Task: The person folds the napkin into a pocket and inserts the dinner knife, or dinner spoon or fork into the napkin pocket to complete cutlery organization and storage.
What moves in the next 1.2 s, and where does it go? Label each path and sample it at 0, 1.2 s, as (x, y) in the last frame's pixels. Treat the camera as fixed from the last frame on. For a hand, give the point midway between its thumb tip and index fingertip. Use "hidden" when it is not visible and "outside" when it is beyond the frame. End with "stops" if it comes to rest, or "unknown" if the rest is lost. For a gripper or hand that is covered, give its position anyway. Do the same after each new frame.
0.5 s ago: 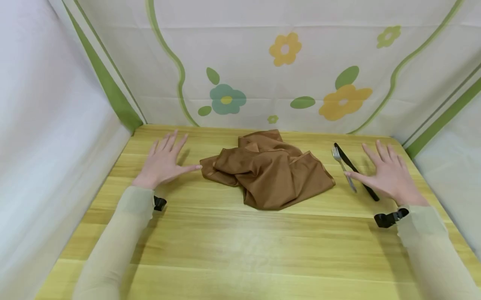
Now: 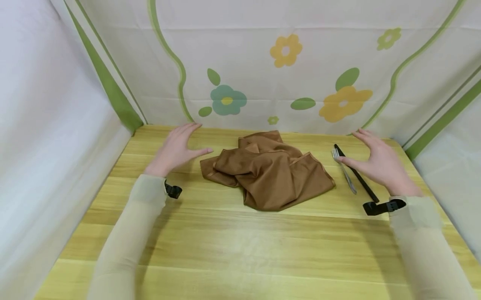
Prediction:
left hand: (205, 136) (235, 153)
right hand: (349, 144) (309, 157)

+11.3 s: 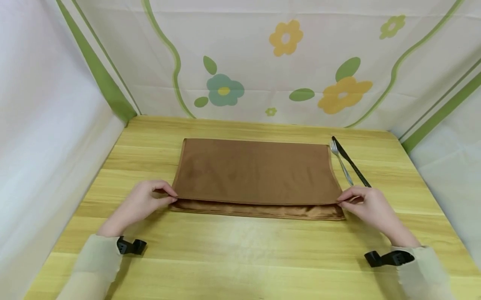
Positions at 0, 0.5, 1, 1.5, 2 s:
left hand: (173, 200) (172, 213) (170, 201) (175, 214) unknown
right hand: (341, 204) (337, 219) (339, 211) (334, 218) unknown

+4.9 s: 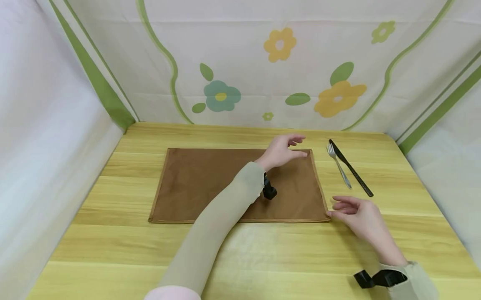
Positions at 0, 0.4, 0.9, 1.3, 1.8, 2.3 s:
left hand: (308, 146) (312, 146) (312, 153) (315, 156) (307, 152) unknown
right hand: (332, 206) (332, 213) (329, 217) (328, 217) (328, 210) unknown

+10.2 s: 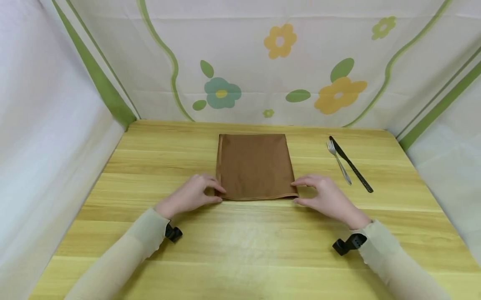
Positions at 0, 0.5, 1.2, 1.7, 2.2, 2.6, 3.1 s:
left hand: (224, 198) (221, 196) (222, 203) (223, 202) (219, 155) (224, 129) unknown
right hand: (294, 194) (294, 199) (299, 204) (299, 205) (298, 192) (301, 193) unknown

